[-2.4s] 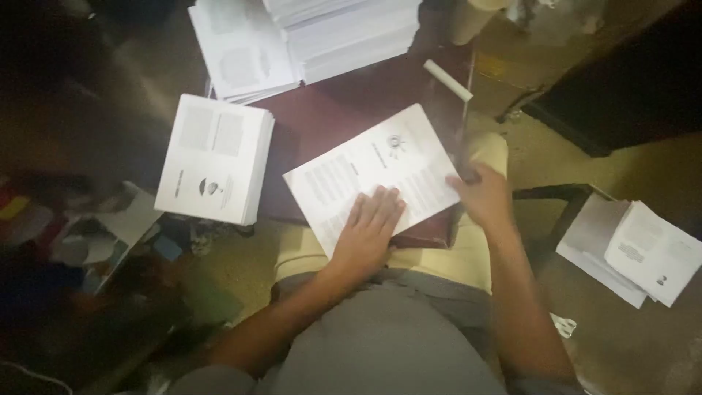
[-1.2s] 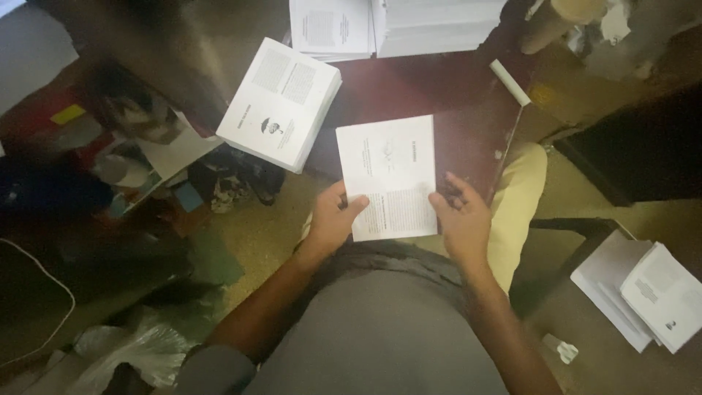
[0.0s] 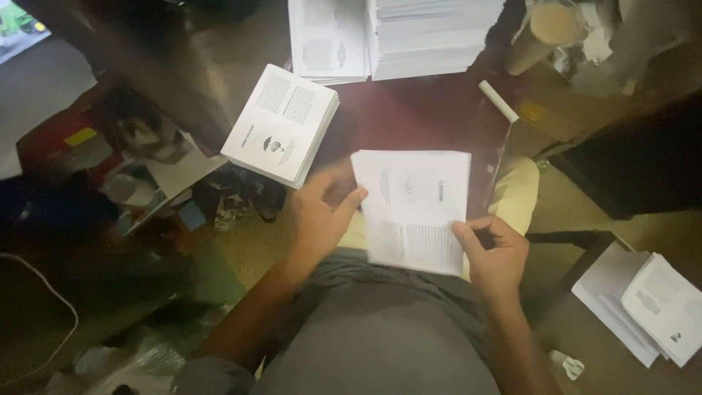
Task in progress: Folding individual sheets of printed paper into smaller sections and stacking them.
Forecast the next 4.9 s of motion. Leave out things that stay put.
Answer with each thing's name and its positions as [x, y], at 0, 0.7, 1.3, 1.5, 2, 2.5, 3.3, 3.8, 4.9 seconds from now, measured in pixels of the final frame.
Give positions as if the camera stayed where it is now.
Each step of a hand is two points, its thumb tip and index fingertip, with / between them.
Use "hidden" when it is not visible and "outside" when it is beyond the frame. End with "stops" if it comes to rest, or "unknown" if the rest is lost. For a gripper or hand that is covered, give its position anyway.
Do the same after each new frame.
folded printed sheets with foreword and signature: [412, 211] [433, 220] [427, 252] [425, 246] [402, 235] [406, 229] [413, 230] [438, 218] [448, 205]
left hand: [365, 191]/[350, 176] [405, 223]/[400, 218] [421, 241]/[417, 233] [418, 228]/[412, 224] [388, 195]/[389, 194] [386, 190]/[386, 187] [391, 221]/[387, 193] [391, 205]/[385, 204] [397, 213]/[408, 222]
right hand: [455, 221]/[460, 226] [484, 243]/[488, 248] [447, 237]/[452, 233] [460, 244]/[466, 236] [472, 248]/[476, 239] [466, 250]/[477, 248] [481, 243]/[484, 249] [498, 238]/[503, 240] [511, 229]/[516, 239]

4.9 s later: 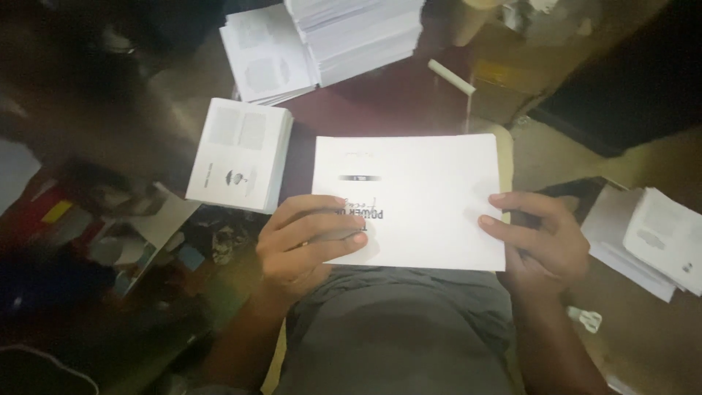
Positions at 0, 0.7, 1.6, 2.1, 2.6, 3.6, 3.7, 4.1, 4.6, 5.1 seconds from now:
folded printed sheets with foreword and signature: [410, 202] [415, 226] [442, 192] [467, 194] [604, 178] [678, 234] stops
folded printed sheets with umbrella illustration: [237, 154] [237, 154] [237, 154] [237, 154] [237, 154] [237, 154] [237, 154] [237, 154] [240, 149] [268, 152]
left hand: [350, 230]/[364, 236] [411, 225]/[405, 224] [421, 186]/[418, 183] [430, 181]/[431, 179] [424, 191]/[427, 182] [388, 201]/[391, 195] [379, 199]/[382, 192] [227, 153]/[214, 146] [221, 178]/[196, 175] [238, 167]/[226, 154]
right hand: [476, 214]/[482, 224] [475, 216]/[483, 206] [501, 212]/[503, 220] [502, 215]/[508, 224] [622, 219]/[627, 228] [654, 291]/[657, 287] [680, 285]/[667, 274] [511, 177]/[507, 183] [401, 193]/[400, 197] [405, 186]/[407, 187]

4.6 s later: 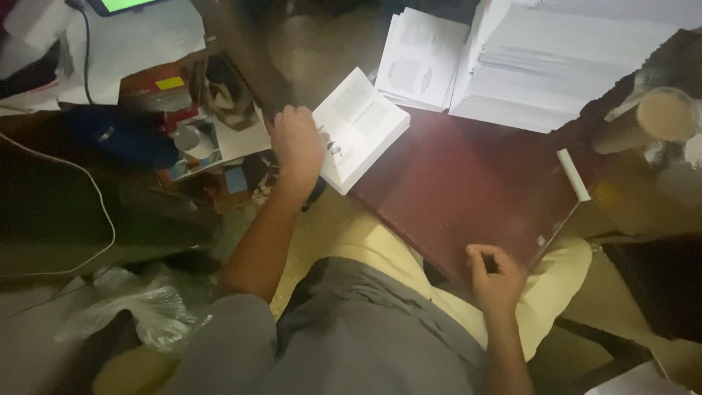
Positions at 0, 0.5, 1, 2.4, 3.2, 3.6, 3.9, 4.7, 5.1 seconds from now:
folded printed sheets with umbrella illustration: [353, 123] [385, 142] [478, 207] [468, 200] [462, 198] [460, 198] [459, 202] [468, 209] [473, 210]
plastic cup of milky tea: [652, 121] [652, 121] [652, 121] [696, 209] outside outside outside [698, 111] [687, 103]
left hand: [325, 137]/[308, 123] [355, 140]/[354, 124] [450, 188]/[444, 165] [433, 177]/[441, 167] [440, 187]/[437, 167] [437, 186]/[433, 165] [436, 186]/[434, 167] [435, 185]/[441, 173] [435, 183]/[441, 171]
right hand: [471, 248]/[469, 251] [480, 244]/[479, 246] [523, 239]/[529, 239] [671, 244]/outside outside outside outside [654, 128]/outside [649, 136]/outside

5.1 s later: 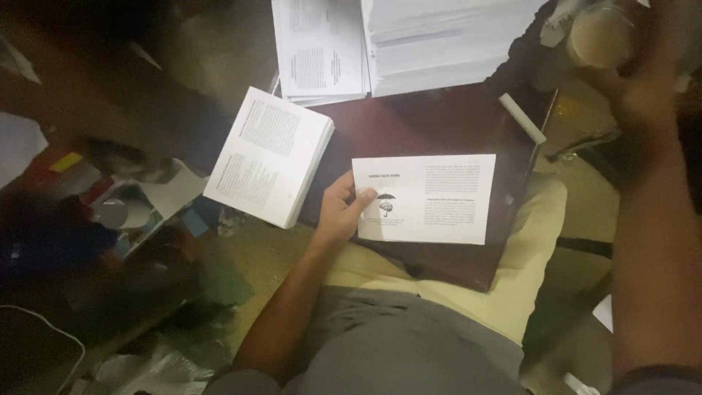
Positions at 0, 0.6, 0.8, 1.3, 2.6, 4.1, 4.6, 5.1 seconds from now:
folded printed sheets with umbrella illustration: [423, 199] [436, 226] [446, 221] [451, 229] [439, 217] outside [701, 336] [701, 336]
plastic cup of milky tea: [598, 39] [579, 57] stops
left hand: [373, 190]/[377, 172] [384, 213]/[385, 205] [391, 234]/[389, 240] [405, 269]/[396, 258] [372, 206]/[375, 191] [406, 218]/[405, 202] [377, 217]/[366, 191] unknown
right hand: [574, 68]/outside [493, 227]/[503, 224] [519, 248]/[508, 253] [520, 275]/[522, 269] [530, 264]/[507, 239] [679, 361]/[689, 350] [559, 290]/[558, 274] [440, 232]/[434, 221]

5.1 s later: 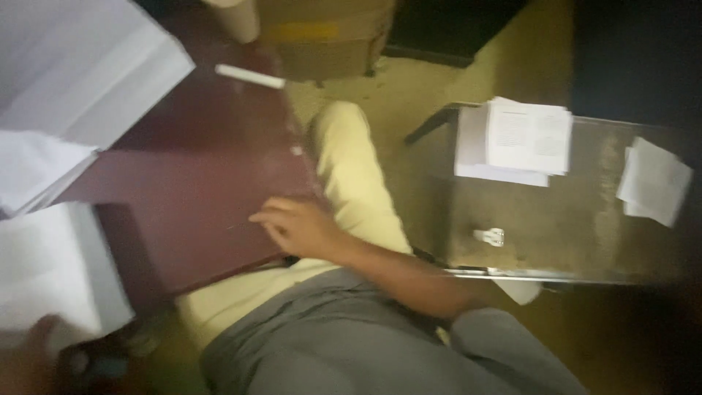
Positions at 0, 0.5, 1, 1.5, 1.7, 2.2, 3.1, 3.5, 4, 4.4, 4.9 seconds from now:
folded printed sheets with text and bold headings: [46, 280] [22, 284] [199, 211] [223, 226] [225, 230] [229, 238] [216, 244] [221, 240] [225, 243] [228, 233] [270, 211]
right hand: [266, 226]/[254, 221] [269, 217]/[261, 215] [273, 209]/[272, 214] [284, 217]/[285, 222] [284, 218]/[286, 222] [289, 218]/[285, 216] [285, 263]/[285, 255] [293, 253]/[293, 246] [298, 240]/[302, 242] [292, 250]/[296, 248] [309, 236]/[314, 243]

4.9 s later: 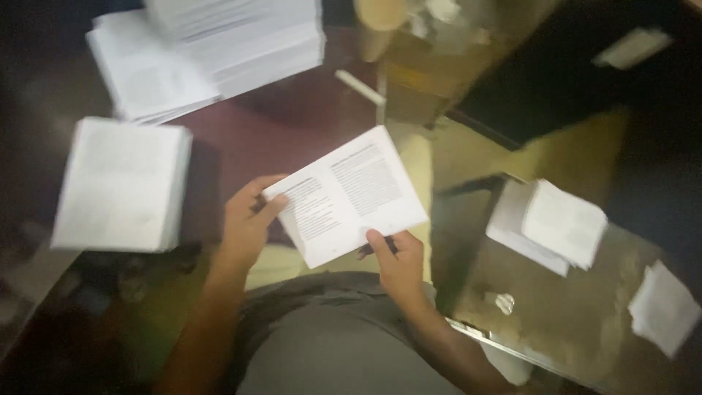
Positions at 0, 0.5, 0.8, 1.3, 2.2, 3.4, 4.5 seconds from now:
folded printed sheets with text and bold headings: [346, 195] [621, 217] [608, 219] [574, 216] [544, 209] [544, 209] hidden
folded printed sheets with text and small picture: [118, 184] [118, 184] [118, 184] [118, 184] [118, 184] [116, 185] [255, 193]
left hand: [284, 196]/[285, 180] [265, 195]/[264, 180] [250, 191]/[248, 174] [235, 204]/[234, 181] [131, 224]/[82, 222] [117, 224]/[66, 218] [193, 190]/[199, 194]
right hand: [369, 230]/[368, 238] [609, 262]/[608, 255] [591, 248]/[602, 244] [553, 245]/[561, 232] [337, 198]/[330, 187] [330, 202]/[322, 190] [354, 185]/[341, 179]

